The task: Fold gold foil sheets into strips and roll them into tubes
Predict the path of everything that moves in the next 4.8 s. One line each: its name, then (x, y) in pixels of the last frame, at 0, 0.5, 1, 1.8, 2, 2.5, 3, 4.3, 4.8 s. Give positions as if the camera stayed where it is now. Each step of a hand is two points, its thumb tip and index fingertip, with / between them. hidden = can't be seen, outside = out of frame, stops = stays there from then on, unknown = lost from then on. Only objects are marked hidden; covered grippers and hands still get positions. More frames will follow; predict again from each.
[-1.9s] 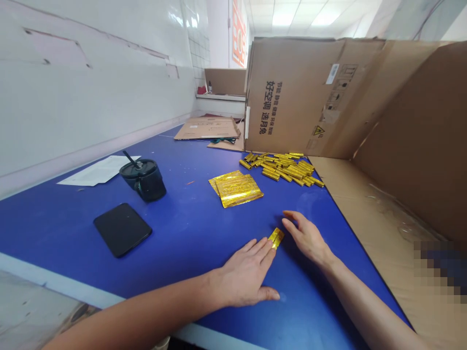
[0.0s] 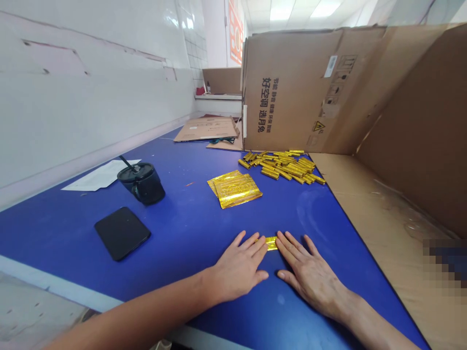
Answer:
folded gold foil strip: (271, 243) (271, 236) (274, 238) (271, 233) (266, 235) (270, 238) (267, 237) (271, 230) (268, 235)
left hand: (267, 273)/(270, 246) (271, 275)/(266, 235) (278, 281)/(273, 235) (280, 297)/(272, 241) (280, 293)/(270, 242) (267, 278)/(268, 243) (303, 300)/(289, 238) (280, 308)/(272, 243) (268, 290)/(266, 241)
right hand: (280, 272)/(274, 241) (274, 269)/(277, 238) (275, 269)/(277, 239) (263, 270)/(261, 236) (273, 266)/(268, 237) (276, 261)/(276, 234) (276, 266)/(274, 236) (264, 271)/(261, 237) (271, 256)/(273, 228)

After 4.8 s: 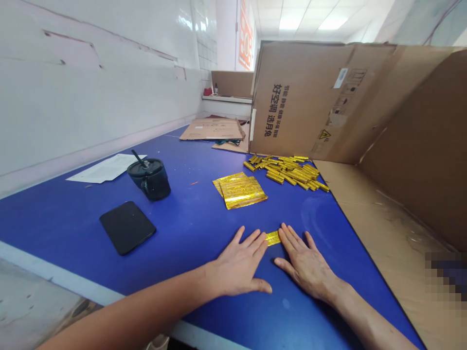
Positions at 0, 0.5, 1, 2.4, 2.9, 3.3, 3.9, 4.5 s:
left hand: (273, 293)/(270, 244) (297, 290)/(286, 238) unknown
right hand: (275, 260)/(276, 232) (275, 261)/(277, 232) (276, 262)/(279, 233) (275, 261)/(272, 235) (273, 263)/(277, 234) (266, 264)/(270, 233) (274, 262)/(276, 235) (282, 267)/(273, 239)

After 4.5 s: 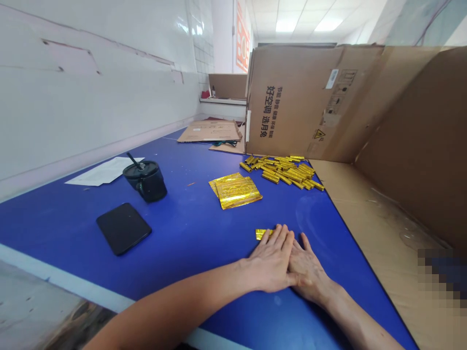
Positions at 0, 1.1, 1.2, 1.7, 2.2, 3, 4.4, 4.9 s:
left hand: (311, 280)/(294, 233) (271, 281)/(268, 235) (271, 280)/(268, 236) unknown
right hand: (276, 265)/(268, 238) (266, 269)/(266, 237) (269, 269)/(268, 239) (267, 263)/(268, 235) (266, 266)/(270, 236) (267, 264)/(270, 236) (275, 268)/(273, 237) (272, 268)/(273, 238)

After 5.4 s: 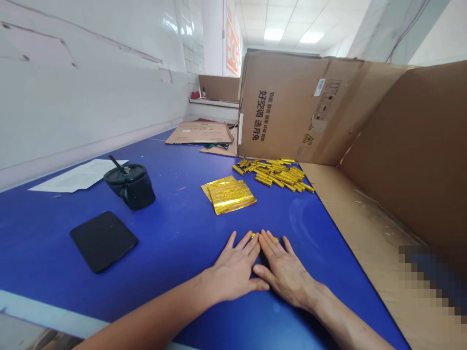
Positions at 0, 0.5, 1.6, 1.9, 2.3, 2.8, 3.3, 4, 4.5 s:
folded gold foil strip: (258, 236) (265, 240) (269, 241) (260, 235) (265, 240) (265, 239) (264, 238) (264, 235) (262, 232)
right hand: (258, 266)/(260, 236) (271, 268)/(268, 241) (274, 262)/(276, 237) (258, 267)/(259, 238) (275, 255)/(267, 242) (274, 240)/(270, 245) (274, 235)/(272, 239) (271, 245)/(277, 256) (266, 247)/(272, 259)

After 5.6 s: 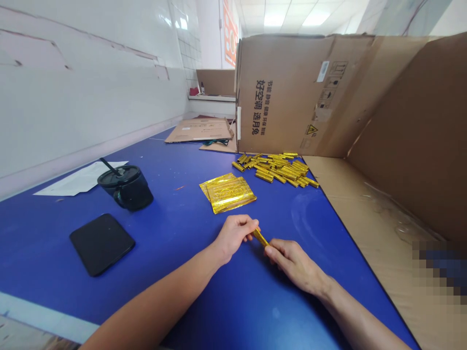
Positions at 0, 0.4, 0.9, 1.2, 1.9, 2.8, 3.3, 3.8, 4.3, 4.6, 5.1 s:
left hand: (261, 222)/(259, 234) (260, 230)/(261, 231) (266, 236)/(261, 238) (269, 235)/(266, 247) (269, 227)/(265, 236) (266, 234)/(263, 235) (267, 238)/(263, 239) (266, 227)/(261, 237) (263, 225)/(259, 237) (261, 226)/(260, 226) (260, 220)/(259, 233)
right hand: (266, 249)/(273, 265) (269, 244)/(270, 253) (270, 238)/(277, 255) (268, 244)/(272, 259) (269, 244)/(273, 261) (272, 242)/(283, 256) (272, 245)/(281, 260) (269, 246)/(281, 261) (268, 248)/(277, 264) (269, 242)/(277, 258) (267, 244)/(275, 263)

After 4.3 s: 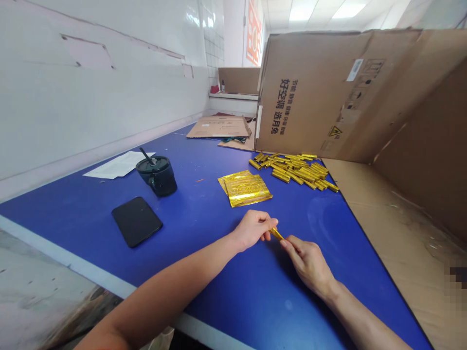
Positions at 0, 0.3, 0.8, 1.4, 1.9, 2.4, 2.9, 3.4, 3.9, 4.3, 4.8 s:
left hand: (280, 220)/(275, 232) (277, 222)/(276, 222) (278, 216)/(275, 228) (276, 214)/(272, 228) (280, 222)/(269, 224) (273, 214)/(270, 223) (279, 229)/(278, 232) (281, 236)/(279, 238) (280, 228)/(275, 231) (287, 239)/(279, 241) (280, 223)/(279, 235)
right hand: (283, 243)/(291, 260) (285, 238)/(292, 254) (282, 239)/(289, 258) (280, 241)/(285, 259) (282, 239)/(287, 258) (286, 238)/(291, 252) (289, 236)/(292, 251) (283, 242)/(292, 259) (285, 240)/(295, 257) (280, 246)/(287, 259) (283, 242)/(292, 259)

